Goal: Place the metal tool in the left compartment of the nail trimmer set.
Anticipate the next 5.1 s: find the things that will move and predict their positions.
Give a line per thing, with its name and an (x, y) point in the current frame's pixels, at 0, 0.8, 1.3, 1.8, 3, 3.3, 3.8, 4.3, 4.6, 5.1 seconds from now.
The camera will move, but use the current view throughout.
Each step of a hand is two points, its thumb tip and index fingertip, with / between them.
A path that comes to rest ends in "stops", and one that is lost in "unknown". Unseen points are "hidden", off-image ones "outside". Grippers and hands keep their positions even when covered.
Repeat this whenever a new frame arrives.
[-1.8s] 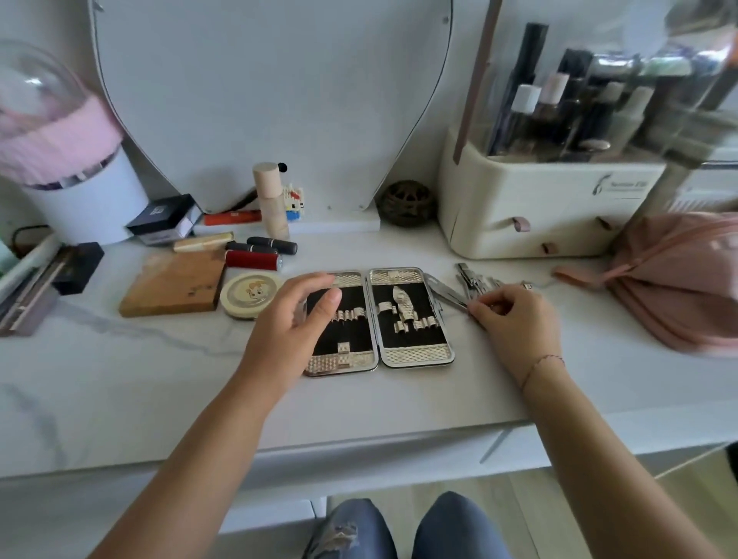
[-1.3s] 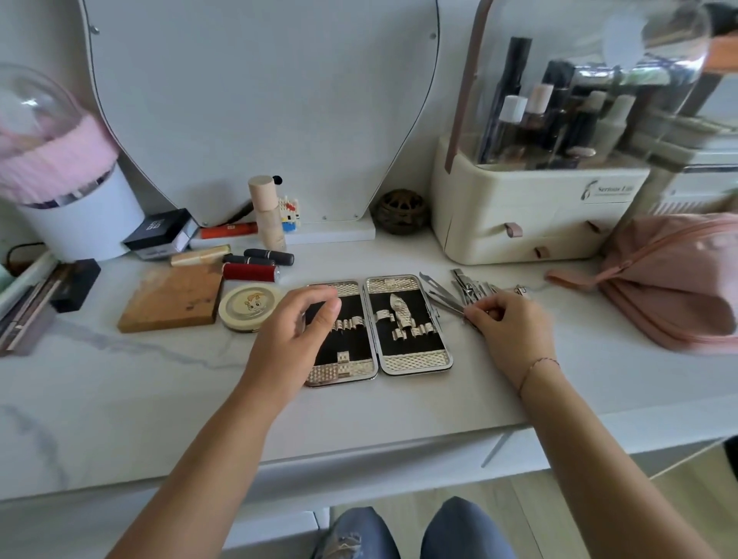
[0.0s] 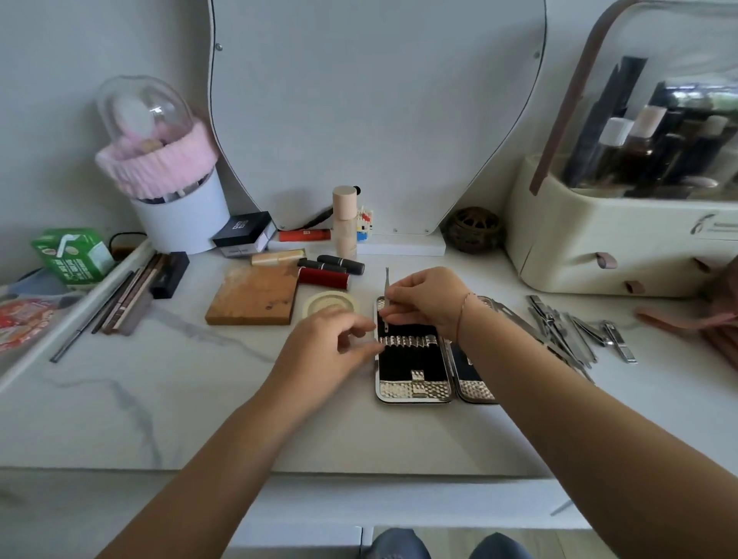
thin metal ear pick: (386, 293) (385, 306) (386, 318) (385, 333) (386, 344) stops
left hand: (383, 343)/(376, 323) (394, 364)/(377, 330) (391, 362)/(378, 332) (391, 362)/(378, 330) (391, 360)/(379, 333) (390, 358)/(378, 332) (394, 362)/(380, 330) (387, 359)/(380, 331) stops
right hand: (384, 294)/(385, 297) (383, 304)/(387, 306) (385, 315)/(391, 317) (395, 318)/(380, 308) (399, 335)/(380, 324) (401, 334)/(378, 315) (539, 294)/(538, 292) (536, 318)/(552, 317) (542, 321)/(555, 337) (558, 291)/(557, 314)

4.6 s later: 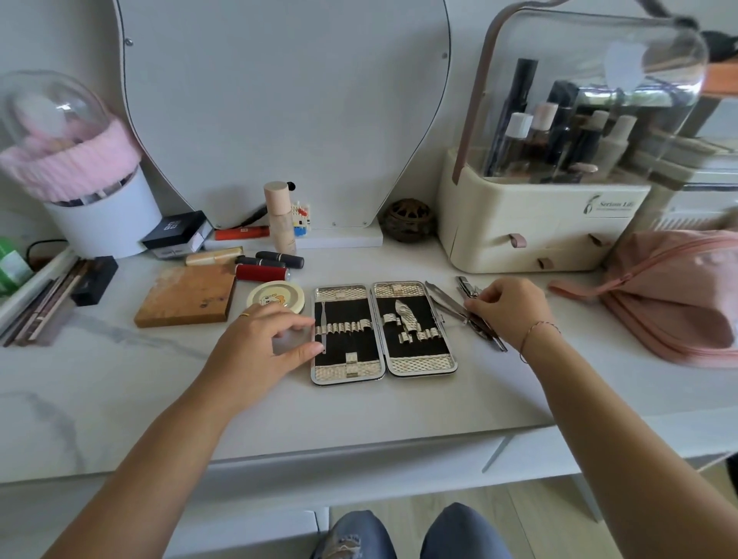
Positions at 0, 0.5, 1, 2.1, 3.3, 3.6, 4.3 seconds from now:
thin metal blackhead needle: (479, 310) (486, 303) (350, 300) (335, 316) (336, 316) (338, 316) (335, 326)
right hand: (467, 299)/(477, 312) (475, 270)/(476, 291) (346, 266)/(344, 272) (330, 292)/(338, 299) (338, 279)/(335, 280) (338, 282)/(338, 284) (348, 296)/(331, 294)

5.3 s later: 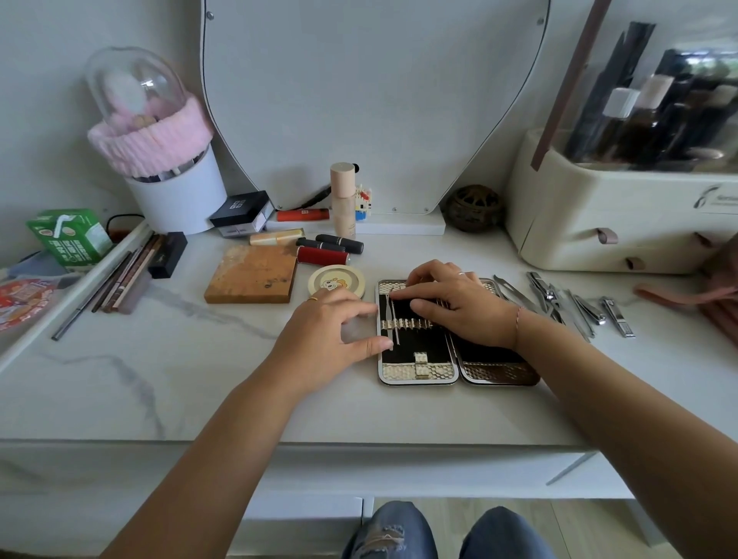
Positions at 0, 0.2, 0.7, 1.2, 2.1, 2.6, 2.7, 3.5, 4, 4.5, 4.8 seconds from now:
small metal cuticle knife: hidden hidden hidden (570, 316) (566, 300) (405, 288) (394, 287) (401, 291) (400, 311) (401, 324) (403, 325)
left hand: (392, 338)/(381, 299) (392, 336)/(382, 297) (398, 338)/(384, 293) (395, 340)/(387, 304) (393, 340)/(386, 305) (408, 364)/(384, 296) (410, 369)/(384, 295) (407, 384)/(385, 295) stops
right hand: (409, 300)/(388, 291) (406, 306)/(386, 294) (407, 322)/(388, 301) (553, 301)/(571, 309) (555, 280)/(559, 295) (402, 271)/(406, 270) (392, 271)/(395, 274) (398, 275)/(402, 278) (392, 299)/(404, 303) (410, 307)/(392, 298) (413, 314)/(393, 302)

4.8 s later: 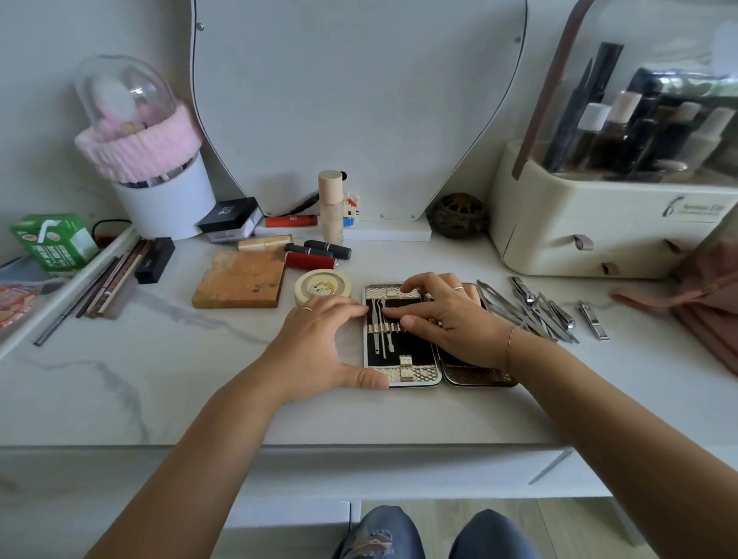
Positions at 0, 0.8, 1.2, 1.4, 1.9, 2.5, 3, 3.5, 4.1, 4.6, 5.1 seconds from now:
flat metal cuticle pusher: hidden hidden (532, 318) (529, 310) (520, 284) (396, 298) (402, 280) (405, 275) (395, 294) (394, 298) (397, 300)
right hand: (398, 317)/(379, 307) (521, 305)/(543, 323) (525, 307)/(528, 311) (519, 302)/(520, 301) (513, 261)/(515, 277) (393, 277)/(396, 280) (400, 256)/(403, 260) (407, 254)/(409, 256) (398, 271)/(398, 275) (395, 274)/(399, 277) (397, 284)/(399, 287)

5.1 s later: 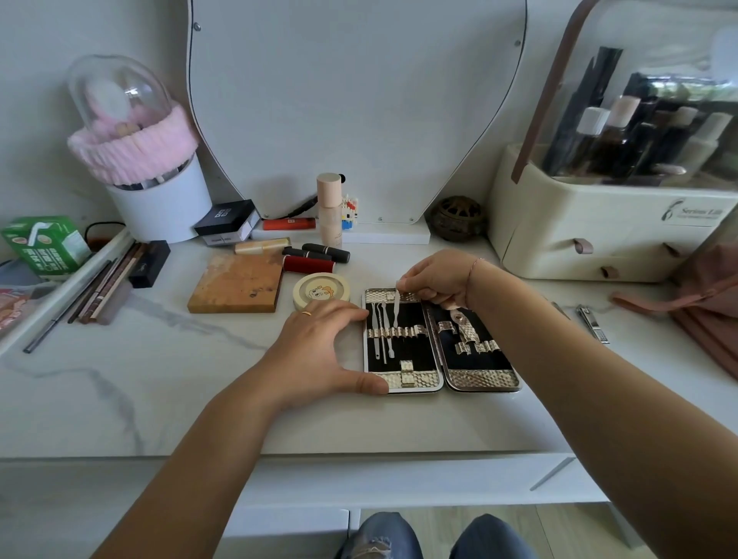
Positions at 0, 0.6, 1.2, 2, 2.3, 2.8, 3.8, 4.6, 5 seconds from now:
flat metal cuticle pusher: (397, 304) (394, 320) (394, 329) stops
flat metal tweezers: hidden hidden hidden hidden hidden (545, 317) (424, 295) (415, 296) (412, 296)
right hand: (397, 287)/(399, 291) (404, 289)/(395, 287) (400, 324)/(385, 312) (507, 277)/(504, 273) (524, 312)/(536, 309) (542, 314)/(539, 309) (435, 279)/(437, 280) (446, 287)/(458, 290) (437, 287)/(444, 294)

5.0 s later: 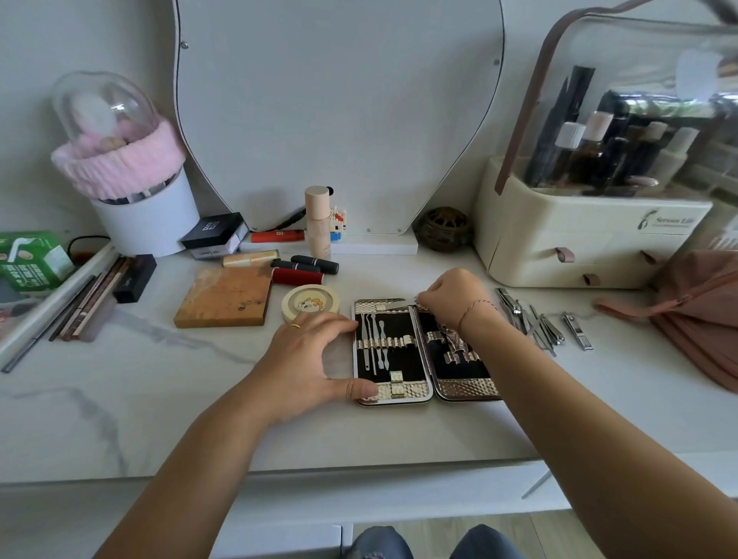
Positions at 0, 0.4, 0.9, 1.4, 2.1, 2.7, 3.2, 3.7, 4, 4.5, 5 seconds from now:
flat metal tweezers: (401, 307) (397, 306) (392, 305) (386, 306) stops
slim metal nail file: hidden hidden hidden hidden hidden hidden hidden (533, 326) (486, 305) (409, 296) (396, 306)
right hand: (426, 297)/(433, 304) (427, 291)/(422, 300) (431, 306)/(411, 299) (406, 304)/(401, 314) (403, 311)/(394, 294) (510, 293)/(514, 298) (524, 324)/(539, 346) (527, 321)/(532, 329) (483, 308)/(486, 301) (406, 299)/(402, 297) (394, 298)/(394, 302)

